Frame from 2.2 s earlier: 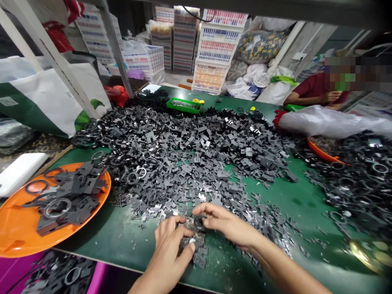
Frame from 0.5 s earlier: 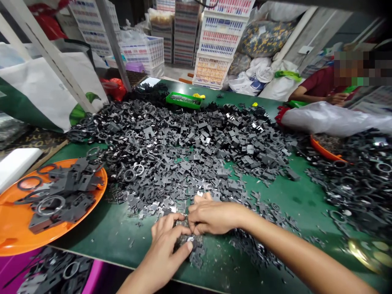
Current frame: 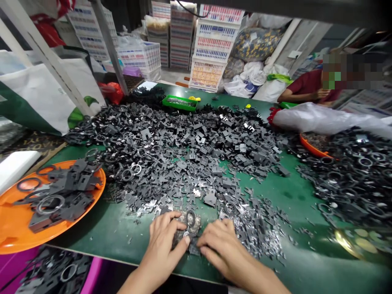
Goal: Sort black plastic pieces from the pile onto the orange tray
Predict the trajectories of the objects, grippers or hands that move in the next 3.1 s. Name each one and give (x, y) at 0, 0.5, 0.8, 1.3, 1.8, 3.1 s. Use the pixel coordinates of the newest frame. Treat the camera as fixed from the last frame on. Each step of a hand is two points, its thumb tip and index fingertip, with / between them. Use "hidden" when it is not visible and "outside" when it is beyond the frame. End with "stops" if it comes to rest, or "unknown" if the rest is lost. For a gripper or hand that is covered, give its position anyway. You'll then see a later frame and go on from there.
black plastic assembly with ring: (192, 237) (192, 238) (193, 237) (192, 237) (191, 237) (184, 217)
left hand: (183, 237)/(185, 232) (184, 237)/(185, 232) (183, 236)/(185, 230) (183, 236)/(185, 230) (181, 235)/(183, 229) (178, 220)/(178, 215)
right hand: (203, 243)/(199, 246) (203, 251)/(198, 251) (202, 251)/(198, 253) (200, 251)/(196, 253) (212, 254)/(199, 241) (192, 226)/(187, 214)

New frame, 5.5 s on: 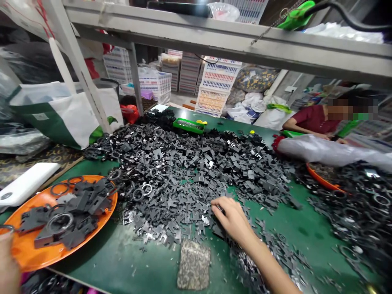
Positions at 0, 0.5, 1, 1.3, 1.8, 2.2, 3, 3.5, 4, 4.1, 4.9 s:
black plastic base plate: hidden hidden (193, 172) (190, 234) (193, 269) (193, 269) (193, 269) (191, 268) (198, 266) (196, 264) (196, 263)
right hand: (213, 206)/(210, 206) (206, 178)/(204, 179) (193, 176)/(192, 176) (200, 243)/(198, 239) (234, 265)/(231, 268) (236, 266)/(232, 268) (230, 266)/(223, 267) (226, 268)/(221, 269) (211, 270)/(206, 273) (206, 272)/(204, 271) (202, 271)/(203, 256)

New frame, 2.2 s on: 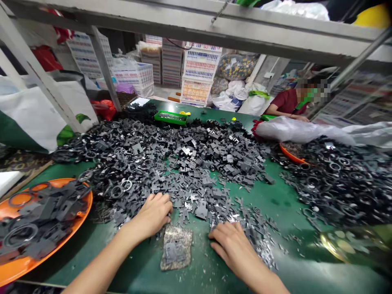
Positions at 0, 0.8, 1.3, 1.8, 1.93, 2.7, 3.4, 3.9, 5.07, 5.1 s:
black plastic base plate: (175, 250) (175, 250) (172, 249) (179, 246) (177, 245) (178, 244) (176, 247) (157, 247) (179, 251) (179, 250)
left hand: (169, 217)/(172, 216) (162, 234)/(161, 225) (166, 240)/(165, 239) (170, 247)/(172, 244) (172, 250)/(170, 240) (171, 253)/(170, 241) (118, 235)/(120, 234) (140, 253)/(143, 253) (166, 261)/(170, 235) (166, 260)/(170, 235)
right hand: (215, 240)/(213, 242) (210, 241)/(204, 243) (207, 243)/(203, 245) (186, 247)/(185, 250) (182, 249)/(183, 250) (179, 249)/(182, 237) (177, 245)/(182, 254) (162, 249)/(166, 258) (190, 248)/(193, 265) (189, 248)/(191, 265)

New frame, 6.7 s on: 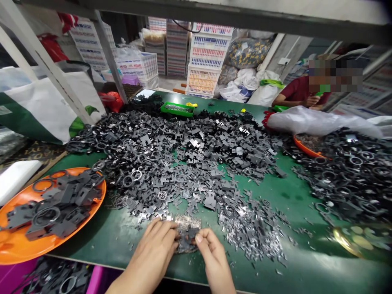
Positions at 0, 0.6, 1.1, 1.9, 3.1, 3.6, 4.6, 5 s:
left hand: (172, 241)/(181, 241) (175, 253)/(180, 254) (176, 247)/(180, 242) (176, 246)/(181, 241) (171, 228)/(177, 221) (174, 209)/(178, 208) (180, 242)/(186, 237) (180, 250)/(181, 229)
right hand: (198, 234)/(196, 246) (197, 243)/(194, 248) (197, 243)/(194, 248) (198, 244)/(194, 247) (202, 237)/(200, 246) (195, 235)/(194, 245) (195, 240)/(198, 250) (199, 235)/(201, 252)

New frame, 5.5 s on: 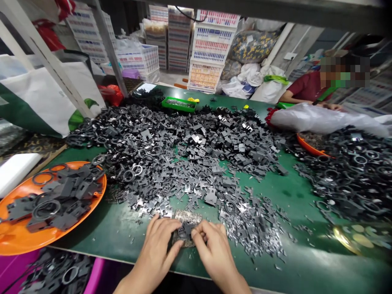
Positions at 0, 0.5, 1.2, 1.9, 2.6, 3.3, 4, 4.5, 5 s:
black plastic base plate: (186, 234) (186, 228) (185, 233) (184, 229) (179, 227) (181, 231) (178, 229) (185, 238) (186, 239)
black plastic ring piece: hidden hidden hidden (124, 168) (168, 210) (169, 226) (172, 227) (191, 214) (186, 219)
left hand: (176, 240)/(182, 228) (178, 239)/(188, 233) (169, 236)/(177, 224) (131, 170)/(129, 162) (167, 213)/(165, 203) (181, 239)/(181, 223) (181, 235)/(181, 227) (182, 235)/(184, 228) (182, 236)/(185, 229)
right hand: (194, 230)/(196, 242) (195, 228)/(196, 225) (193, 227)/(196, 230) (194, 219)/(195, 225) (180, 228)/(179, 219) (186, 234)/(179, 226) (184, 235)/(180, 231) (188, 220)/(184, 216) (187, 227)/(187, 230)

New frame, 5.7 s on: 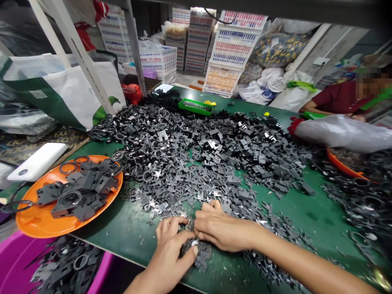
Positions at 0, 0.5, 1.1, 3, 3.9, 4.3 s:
black plastic base plate: (201, 253) (203, 253) (203, 251) (86, 191) (53, 175) (52, 173)
black plastic ring piece: (201, 230) (202, 230) (204, 229) hidden (30, 171) (26, 172)
black plastic cover plate: hidden hidden (220, 190) (89, 190) (55, 173) (54, 172)
flat black plastic plate: hidden hidden hidden hidden (187, 154) (194, 175)
left hand: (193, 247)/(198, 239) (193, 248)/(196, 240) (189, 237)/(189, 222) (92, 195)/(97, 190) (68, 176)/(64, 178) (155, 203)/(158, 200)
right hand: (199, 233)/(203, 239) (211, 201)/(210, 200) (225, 188)/(224, 185) unknown

